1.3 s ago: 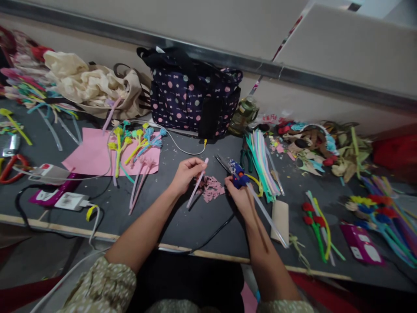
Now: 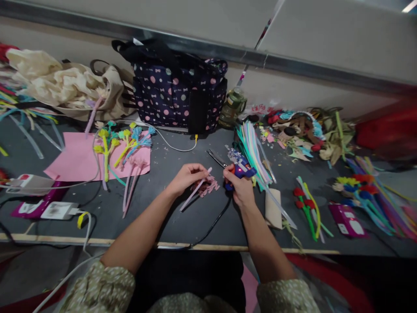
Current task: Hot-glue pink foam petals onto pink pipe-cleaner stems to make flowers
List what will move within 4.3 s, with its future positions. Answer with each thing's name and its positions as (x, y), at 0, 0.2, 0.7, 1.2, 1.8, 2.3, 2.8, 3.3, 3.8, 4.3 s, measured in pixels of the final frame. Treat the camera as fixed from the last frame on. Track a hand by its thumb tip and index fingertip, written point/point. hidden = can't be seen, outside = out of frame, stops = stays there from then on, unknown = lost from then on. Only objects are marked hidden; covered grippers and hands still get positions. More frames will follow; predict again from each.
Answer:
blue hot glue gun: (239, 169) (240, 169) (239, 167) (237, 168) (236, 168) (238, 167) (228, 175) stops
pink pipe-cleaner stem: (196, 190) (196, 191) (198, 193) (196, 192) (195, 192) (197, 191) (195, 181) stops
left hand: (210, 173)/(207, 176) (212, 175)/(209, 179) (214, 180)/(211, 184) (214, 183)/(211, 186) (212, 184)/(211, 186) (213, 178)/(211, 182) (203, 163)/(203, 167) stops
right hand: (225, 171)/(229, 169) (225, 171)/(229, 168) (223, 173)/(227, 170) (222, 174)/(226, 171) (220, 176)/(223, 174) (226, 171)/(225, 170) (218, 182)/(217, 182) (215, 182)/(216, 186) stops

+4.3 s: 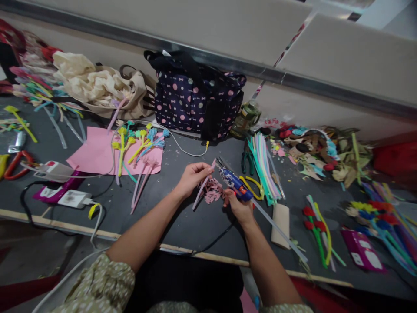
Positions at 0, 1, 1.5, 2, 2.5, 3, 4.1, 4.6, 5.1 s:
blue hot glue gun: (235, 184) (233, 184) (233, 177) (226, 180) (223, 179) (242, 179) (248, 179) stops
pink pipe-cleaner stem: (203, 184) (203, 184) (200, 182) (200, 181) (199, 179) (200, 187) (202, 195) stops
left hand: (214, 169)/(212, 172) (212, 167)/(211, 171) (208, 165)/(208, 168) (207, 164)/(207, 166) (207, 164)/(207, 167) (213, 172)/(212, 175) (222, 185)/(218, 191) (221, 188)/(219, 192) (220, 188)/(219, 192)
right hand: (224, 190)/(225, 196) (221, 189)/(222, 190) (225, 184)/(228, 183) (221, 188)/(223, 185) (219, 188)/(222, 186) (227, 182)/(229, 182) (230, 182)/(234, 180) (229, 183)/(231, 183) (229, 182)/(232, 183)

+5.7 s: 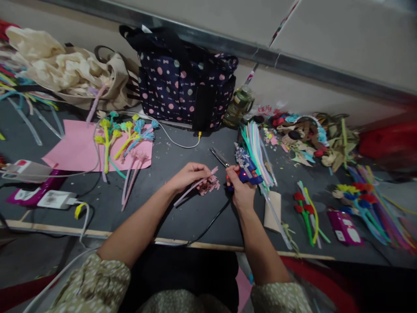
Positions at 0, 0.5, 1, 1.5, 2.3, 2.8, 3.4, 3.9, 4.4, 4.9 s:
blue hot glue gun: (246, 170) (242, 168) (239, 168) (239, 169) (239, 170) (228, 175) stops
pink pipe-cleaner stem: (195, 185) (195, 185) (196, 186) (195, 188) (194, 181) (191, 172) stops
left hand: (212, 174)/(211, 179) (213, 175)/(210, 179) (214, 178)/(212, 181) (212, 179)/(212, 182) (209, 166)/(208, 172) (201, 157)/(201, 161) stops
right hand: (229, 171)/(231, 170) (224, 172)/(225, 171) (221, 174)/(224, 173) (221, 175)/(223, 174) (226, 173)/(224, 177) (217, 180)/(214, 182) (214, 180)/(214, 182) (214, 181)/(215, 183) stops

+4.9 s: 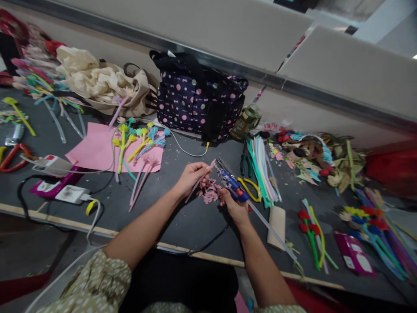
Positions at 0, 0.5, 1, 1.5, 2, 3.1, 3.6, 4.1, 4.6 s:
blue hot glue gun: (232, 184) (231, 184) (230, 183) (230, 179) (226, 181) (241, 180) (243, 182) (249, 182) (242, 179)
pink pipe-cleaner stem: (199, 181) (199, 180) (199, 181) (198, 178) (198, 178) (206, 186) (206, 184) (206, 187) (206, 188)
left hand: (211, 167)/(210, 172) (211, 167)/(210, 172) (212, 167)/(211, 172) (208, 164)/(207, 167) (208, 163)/(207, 168) (217, 174)/(215, 179) (218, 174)/(215, 178) (221, 179)/(217, 182) (222, 180)/(218, 186)
right hand: (220, 190)/(221, 195) (219, 191)/(220, 192) (220, 187)/(221, 191) (223, 187)/(224, 184) (221, 189)/(223, 185) (227, 182)/(231, 181) (227, 182)/(231, 181) (234, 180)/(233, 181) (227, 182)/(229, 183)

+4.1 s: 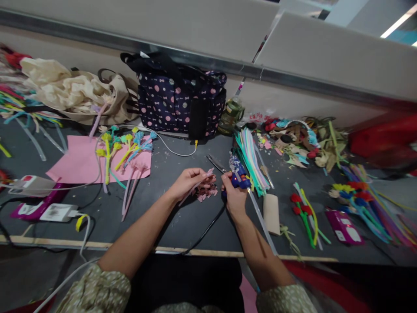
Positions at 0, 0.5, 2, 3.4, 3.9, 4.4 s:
blue hot glue gun: (238, 175) (231, 173) (237, 175) (241, 175) (238, 174) (226, 178)
pink pipe-cleaner stem: (196, 186) (196, 187) (196, 192) (197, 190) (193, 182) (190, 175)
left hand: (209, 176)/(206, 180) (211, 177)/(208, 183) (213, 181)/(212, 189) (211, 178)/(209, 185) (204, 169)/(201, 172) (199, 166)/(198, 170)
right hand: (223, 176)/(224, 176) (217, 178)/(219, 178) (221, 177)/(226, 176) (226, 175)/(229, 176) (229, 173)/(226, 177) (217, 186)/(213, 186)

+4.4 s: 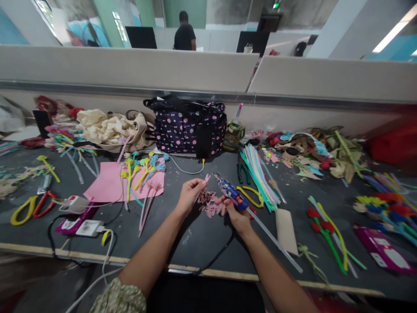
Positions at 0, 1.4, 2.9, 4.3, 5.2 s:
blue hot glue gun: (232, 193) (229, 197) (233, 189) (224, 190) (224, 194)
right hand: (224, 200)/(221, 201) (217, 202)/(221, 210) (223, 195)/(225, 197) (221, 200)/(223, 197) (221, 203)/(223, 200)

